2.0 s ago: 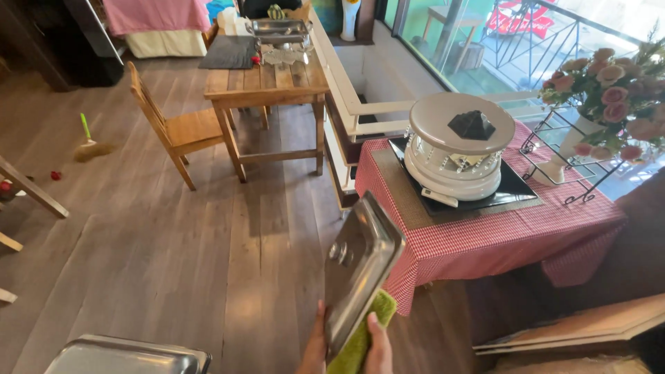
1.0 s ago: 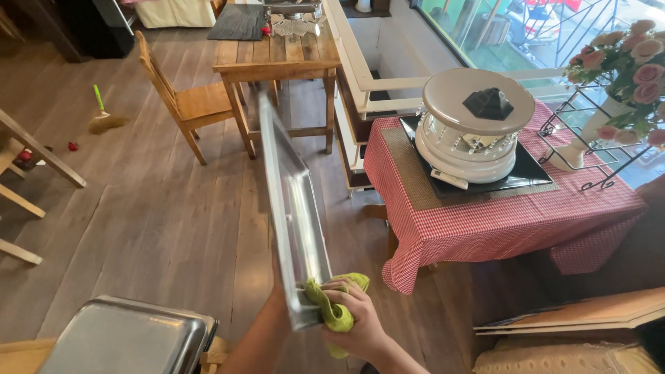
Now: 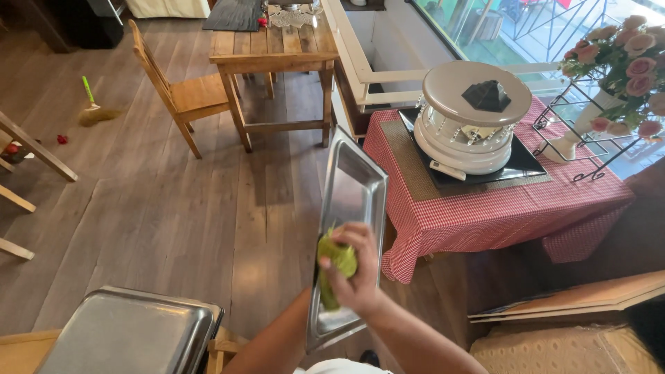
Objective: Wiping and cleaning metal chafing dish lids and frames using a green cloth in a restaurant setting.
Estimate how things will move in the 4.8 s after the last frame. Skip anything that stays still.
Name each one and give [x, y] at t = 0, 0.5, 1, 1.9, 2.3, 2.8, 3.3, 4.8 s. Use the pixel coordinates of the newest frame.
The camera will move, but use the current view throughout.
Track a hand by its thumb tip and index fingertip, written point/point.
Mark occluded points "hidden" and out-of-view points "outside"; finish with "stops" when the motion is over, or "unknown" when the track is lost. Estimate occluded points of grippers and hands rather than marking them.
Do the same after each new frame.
steel chafing dish lid with knob: [350, 223] [346, 243] [328, 220] [313, 212] [330, 213] [332, 220] [327, 225] [337, 222]
green cloth: [336, 265] [377, 183] [345, 275] [331, 244] [346, 195] [363, 203] hidden [371, 218]
left hand: [343, 222]/[359, 220] [339, 232]/[353, 231] [310, 212]/[329, 203] [298, 206]/[297, 203] [309, 201]/[306, 199] [314, 203]/[307, 199] [293, 205]/[278, 198] [312, 209]/[314, 219]
right hand: [324, 257]/[336, 235] [376, 175]/[392, 155] [346, 292]/[338, 262] [335, 261]/[331, 214] [330, 206]/[331, 189] [363, 211]/[339, 209] [320, 228]/[312, 215] [337, 248]/[363, 192]

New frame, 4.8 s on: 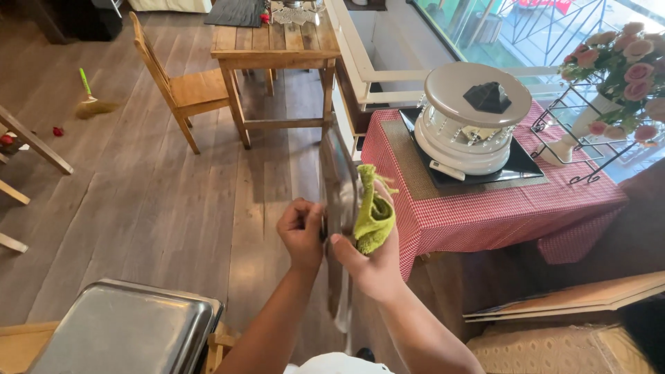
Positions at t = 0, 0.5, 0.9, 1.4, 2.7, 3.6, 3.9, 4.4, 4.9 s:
steel chafing dish lid with knob: [339, 218] [342, 212] [328, 206] [366, 239] [366, 215] [304, 243] [286, 248] [278, 241] [252, 266]
green cloth: [373, 213] [324, 259] [316, 250] [328, 186] [416, 259] [353, 269] [344, 263] [352, 266] [341, 265]
left hand: [314, 205]/[315, 215] [257, 211]/[293, 195] [268, 226]/[312, 216] [312, 255]/[332, 231] [334, 219]/[352, 202] [285, 253]/[293, 239] [260, 267]/[253, 254] [244, 312]/[233, 297] [184, 350]/[194, 320]
right hand: [340, 241]/[365, 188] [337, 293]/[292, 256] [292, 317]/[276, 247] [309, 187]/[310, 149] [413, 271]/[419, 236] [353, 286]/[341, 269] [335, 266]/[331, 254] [351, 264]/[342, 252] [345, 252]/[320, 241]

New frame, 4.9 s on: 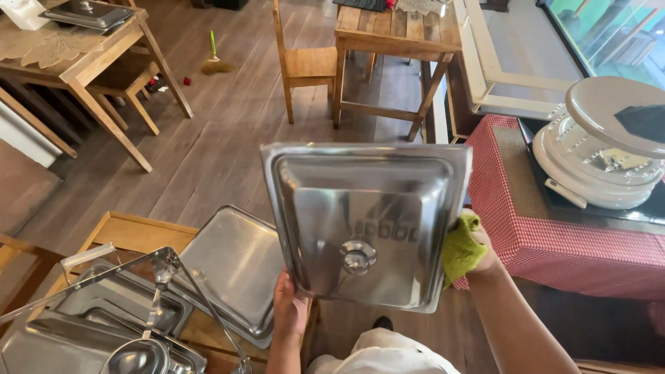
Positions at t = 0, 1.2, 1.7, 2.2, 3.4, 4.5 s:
steel chafing dish lid with knob: [364, 226] [285, 228] [266, 238] [269, 232] [252, 254] [243, 258]
green cloth: [461, 247] [403, 277] [361, 275] [365, 262] [346, 278] [343, 281]
left hand: [287, 282]/[295, 261] [252, 287]/[269, 283] [240, 296]/[259, 299] [248, 288]/[265, 302] [264, 332]/[269, 336] [291, 341]/[290, 360]
right hand: [469, 235]/[444, 219] [390, 240]/[380, 230] [349, 243]/[339, 254] [360, 230]/[349, 233] [331, 247]/[322, 253] [325, 249]/[319, 262]

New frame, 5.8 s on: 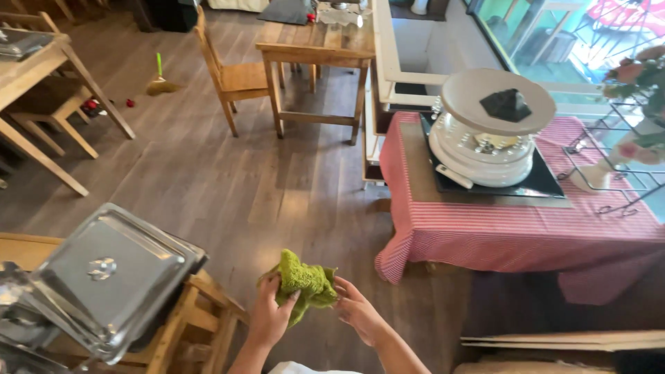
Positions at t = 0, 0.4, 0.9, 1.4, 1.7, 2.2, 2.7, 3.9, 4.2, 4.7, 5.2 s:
green cloth: [301, 284] [366, 316] [380, 327] [365, 342] [372, 339] [365, 336] [362, 314] [400, 325] [361, 298] [358, 345] outside
left hand: [298, 291]/[290, 274] [364, 316]/[358, 298] [368, 334]/[349, 307] [353, 339]/[345, 311] [348, 325]/[346, 302] [353, 326]/[351, 306] [347, 327]/[344, 303] [367, 321]/[370, 304] [347, 268]/[355, 264] [349, 341]/[348, 325] outside/[379, 368]
right hand: [338, 301]/[334, 279] [385, 323]/[386, 291] [400, 317]/[398, 292] [377, 333]/[379, 291] [389, 312]/[395, 269] [389, 322]/[385, 293] [382, 315]/[375, 300] [432, 294]/[429, 281] [426, 227]/[422, 215] [366, 363]/[363, 315] outside/[372, 347]

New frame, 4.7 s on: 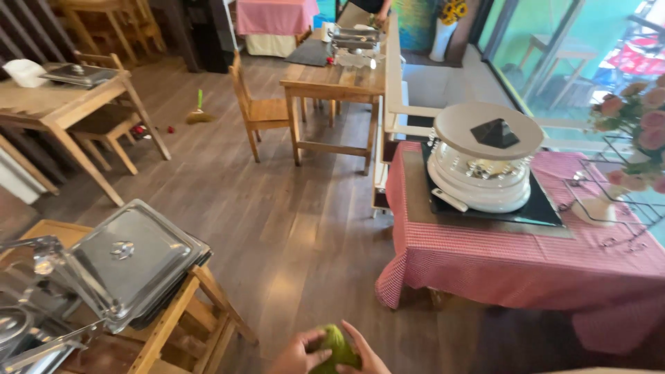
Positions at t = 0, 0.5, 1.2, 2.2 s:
green cloth: [335, 351] outside outside outside
left hand: [327, 347]/[329, 333] outside/[347, 369] outside outside
right hand: [340, 367]/[342, 323] outside/[339, 343] outside outside

